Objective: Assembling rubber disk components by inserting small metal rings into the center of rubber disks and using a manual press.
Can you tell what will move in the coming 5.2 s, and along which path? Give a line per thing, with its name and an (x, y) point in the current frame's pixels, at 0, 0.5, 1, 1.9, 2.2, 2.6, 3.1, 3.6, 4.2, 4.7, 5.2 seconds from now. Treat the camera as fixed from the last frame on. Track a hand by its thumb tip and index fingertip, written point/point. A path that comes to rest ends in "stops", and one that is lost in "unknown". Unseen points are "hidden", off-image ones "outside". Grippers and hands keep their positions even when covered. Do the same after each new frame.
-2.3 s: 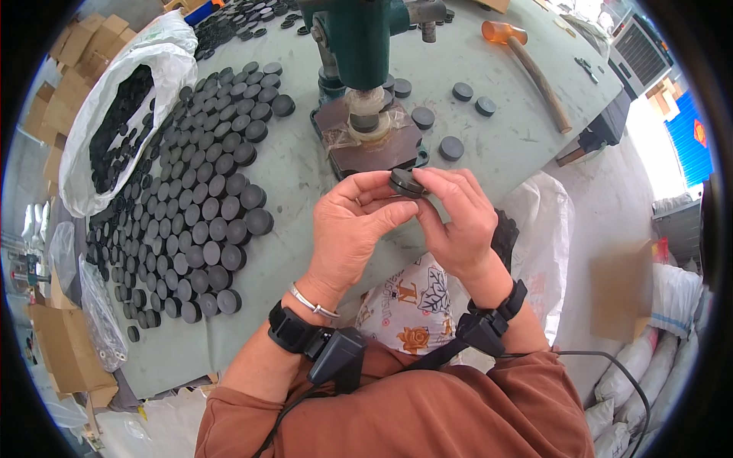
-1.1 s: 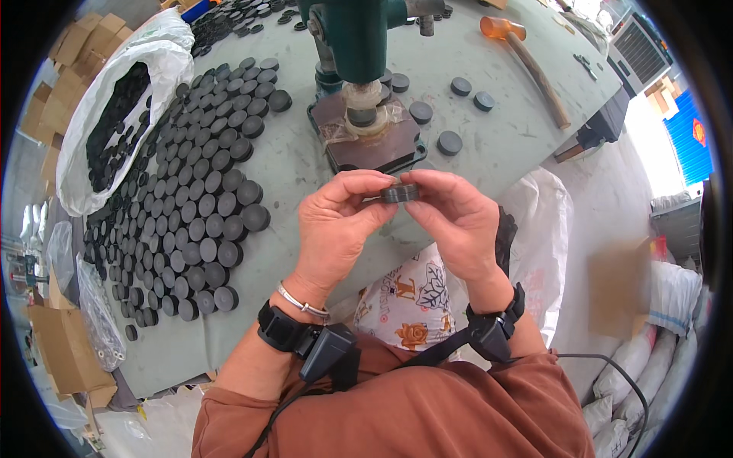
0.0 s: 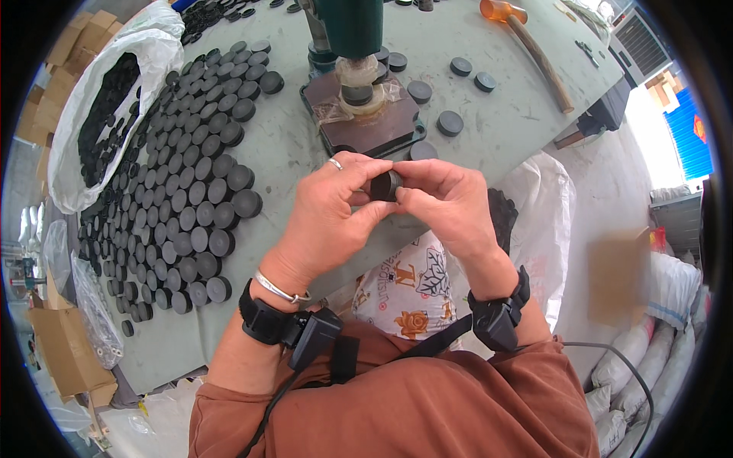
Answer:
left hand: (388, 205)/(392, 165) (389, 212)/(394, 174) (381, 189)/(384, 165) (384, 186)/(388, 172) (384, 189)/(397, 172) (386, 187)/(396, 173) (365, 189)/(385, 168) (380, 186)/(383, 172) (382, 178)/(399, 173) (352, 162)/(391, 171) (364, 169)/(398, 171)
right hand: (402, 191)/(389, 169) (404, 198)/(393, 175) (399, 200)/(398, 164) (393, 208)/(395, 175) (385, 209)/(392, 174) (386, 212)/(391, 176) (393, 208)/(391, 172) (389, 206)/(386, 176) (392, 189)/(394, 166) (392, 206)/(413, 155) (398, 197)/(401, 170)

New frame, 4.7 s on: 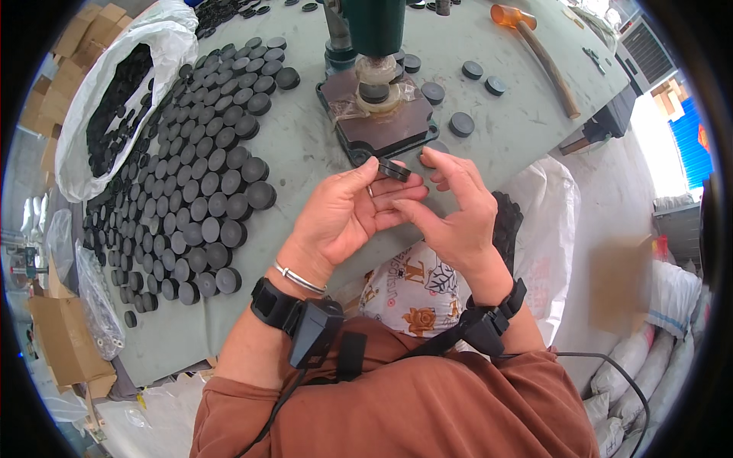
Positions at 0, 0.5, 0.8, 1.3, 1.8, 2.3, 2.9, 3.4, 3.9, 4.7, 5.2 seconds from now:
black rubber disk: (393, 171) (405, 177) (404, 170) (387, 148) (387, 151) (404, 171) (409, 182) (410, 184) (390, 183) (490, 111) (478, 80)
black rubber disk: (435, 152) (435, 152) (435, 152) (435, 152) (435, 152) (435, 152) (435, 152) (435, 152) (435, 152) (435, 152) (461, 141)
few black rubber disks: (405, 62) (405, 62) (405, 62) (405, 62) (405, 62) (405, 62) (405, 62) (405, 62) (405, 62) (405, 62) (389, 57)
left hand: (367, 157)/(404, 167) (379, 164)/(412, 167) (389, 171)/(398, 160) (358, 146)/(388, 149) (357, 149)/(389, 149) (386, 184)/(385, 149) (395, 198)/(399, 170) (407, 182)/(407, 174) (380, 177)/(383, 176) (436, 188)/(425, 166) (446, 169)/(442, 147)
right hand: (405, 202)/(427, 152) (411, 193)/(416, 166) (411, 188)/(417, 161) (453, 199)/(470, 166) (431, 198)/(452, 157) (425, 168)/(427, 147) (419, 191)/(415, 168) (420, 176)/(415, 176) (394, 184)/(390, 182) (495, 107)/(494, 108) (388, 81)/(371, 57)

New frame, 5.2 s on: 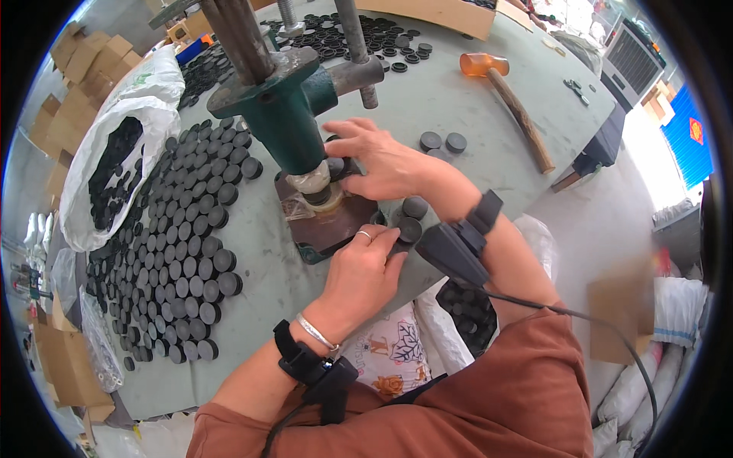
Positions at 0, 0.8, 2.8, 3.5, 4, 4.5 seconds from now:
black rubber disk: (317, 196) (297, 201) (326, 246) (389, 208) (431, 184) (431, 184)
green manual press: (291, 135) (291, 135) (291, 135) (291, 135) (307, 136) (267, 156)
few black rubber disks: (337, 147) (342, 160) (379, 145) stops
left hand: (398, 256)/(393, 234) (307, 212)/(291, 186) (323, 271)/(309, 244) (339, 264)/(286, 208) (343, 253)/(284, 193) (310, 271)/(267, 211)
right hand: (339, 171)/(323, 145) (347, 167)/(322, 145) (331, 235)/(335, 224) (382, 179)/(382, 169) (345, 171)/(351, 165) (312, 219)/(322, 194)

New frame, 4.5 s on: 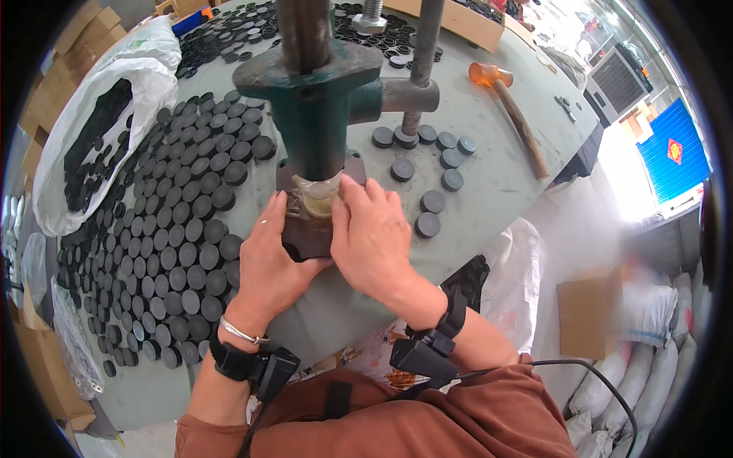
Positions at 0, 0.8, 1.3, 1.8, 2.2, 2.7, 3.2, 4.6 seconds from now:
black rubber disk: (262, 148) (262, 148) (253, 152) (270, 148) (266, 150) (261, 153) (262, 147) (311, 211)
left hand: (326, 261)/(281, 194) (260, 301)/(253, 274) (251, 167)/(248, 154) (263, 163)/(263, 152) (259, 167)/(271, 145) (265, 156)/(263, 153) (268, 160)/(264, 128) (327, 204)/(290, 147)
right hand: (337, 206)/(345, 180) (370, 120)/(368, 115) (388, 60)/(395, 56) (467, 104)/(463, 101) (478, 68)/(471, 65) unknown

